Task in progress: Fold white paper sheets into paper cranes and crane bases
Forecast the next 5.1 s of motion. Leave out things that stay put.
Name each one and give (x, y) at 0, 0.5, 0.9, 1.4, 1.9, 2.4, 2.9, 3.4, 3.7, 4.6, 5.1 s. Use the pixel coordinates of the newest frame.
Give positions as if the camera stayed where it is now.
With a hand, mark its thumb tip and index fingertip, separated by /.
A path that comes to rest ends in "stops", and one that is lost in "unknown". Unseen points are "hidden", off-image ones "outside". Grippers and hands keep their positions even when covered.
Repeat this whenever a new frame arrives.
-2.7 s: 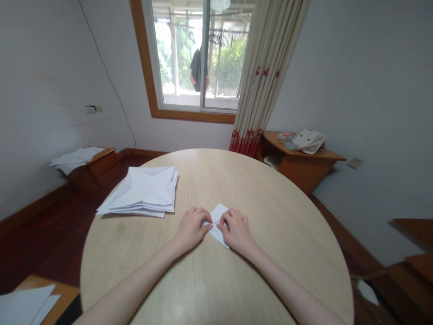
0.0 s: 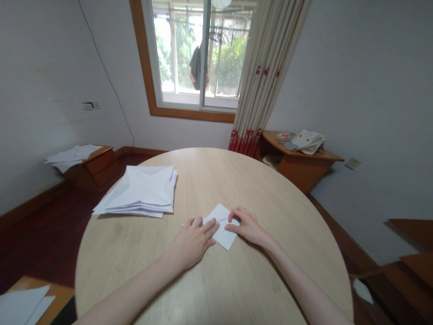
folded white origami paper: (220, 225) (220, 226) (220, 225) (221, 225) (221, 224) (218, 220) (218, 219) (217, 219) (220, 211) (218, 231) (217, 235)
left hand: (216, 240)/(220, 227) (217, 245)/(222, 228) (214, 244)/(221, 228) (216, 242)/(221, 228) (211, 232)/(214, 232) (210, 225)/(210, 227) (211, 223)/(210, 226) (203, 214)/(208, 210) (196, 211)/(197, 197) (208, 218)/(214, 212) (208, 224)/(215, 220)
right hand: (225, 225)/(230, 223) (227, 225)/(230, 223) (230, 222)/(234, 221) (237, 219)/(242, 218) (234, 219)/(228, 223) (216, 242)/(213, 221) (223, 237)/(212, 223) (225, 225)/(216, 224) (230, 216)/(223, 214) (223, 219)/(220, 220) (225, 223)/(221, 216)

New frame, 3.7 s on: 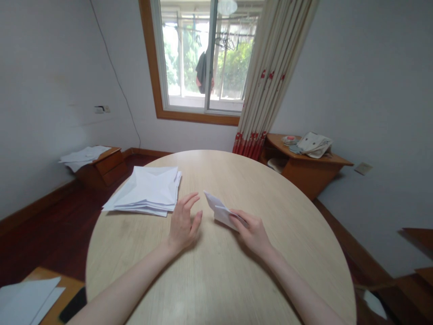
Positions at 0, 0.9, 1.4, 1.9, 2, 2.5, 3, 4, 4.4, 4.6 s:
folded white origami paper: (222, 212) (220, 231) (219, 236) (219, 236) (219, 236) (220, 236) (221, 237) (220, 235) stops
left hand: (199, 211)/(200, 197) (210, 218)/(216, 213) (210, 225)/(217, 221) (219, 248)/(218, 224) (220, 260)/(219, 224) (220, 263)/(219, 223) (215, 241)/(218, 223) (208, 224)/(215, 223) (210, 229)/(215, 228) (211, 232)/(217, 229)
right hand: (232, 217)/(225, 215) (226, 220)/(222, 221) (227, 224)/(224, 217) (224, 228)/(216, 226) (224, 231)/(216, 225) (225, 254)/(220, 220) (230, 250)/(220, 221) (231, 221)/(222, 215) (225, 226)/(217, 227) (224, 229)/(217, 231)

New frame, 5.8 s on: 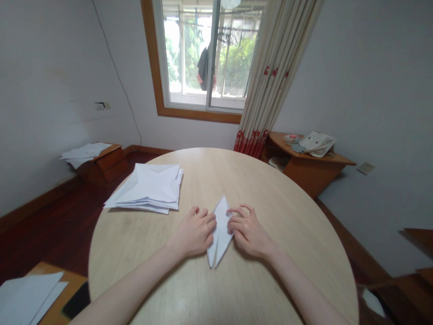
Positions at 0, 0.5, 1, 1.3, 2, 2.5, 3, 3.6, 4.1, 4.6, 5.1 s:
folded white origami paper: (220, 232) (219, 229) (224, 223) (225, 223) (223, 222) (225, 222) (223, 218) stops
left hand: (212, 232)/(213, 230) (211, 230)/(212, 228) (216, 229)/(217, 230) (220, 234)/(217, 233) (217, 239)/(215, 233) (219, 238)/(225, 235) (214, 229)/(221, 229) (208, 237)/(214, 230) (199, 236)/(204, 224) (196, 236)/(202, 225) (210, 236)/(219, 222)
right hand: (235, 230)/(231, 239) (235, 236)/(233, 240) (235, 234)/(233, 239) (232, 230)/(231, 235) (227, 229)/(227, 233) (228, 227)/(229, 227) (232, 224)/(226, 225) (237, 239)/(221, 228) (239, 239)/(222, 226) (240, 243)/(221, 226) (243, 244)/(219, 226)

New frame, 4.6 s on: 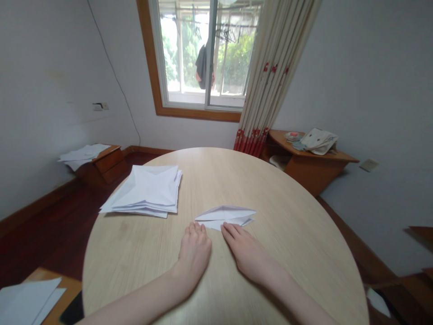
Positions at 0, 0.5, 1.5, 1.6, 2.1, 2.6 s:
left hand: (196, 240)/(202, 228) (210, 240)/(220, 225) (215, 242)/(221, 226) (215, 242)/(221, 226) (220, 240)/(221, 226) (221, 241)/(221, 228)
right hand: (241, 247)/(221, 229) (245, 248)/(219, 229) (246, 243)/(234, 223) (246, 241)/(236, 222) (248, 235)/(239, 222) (250, 231)/(246, 226)

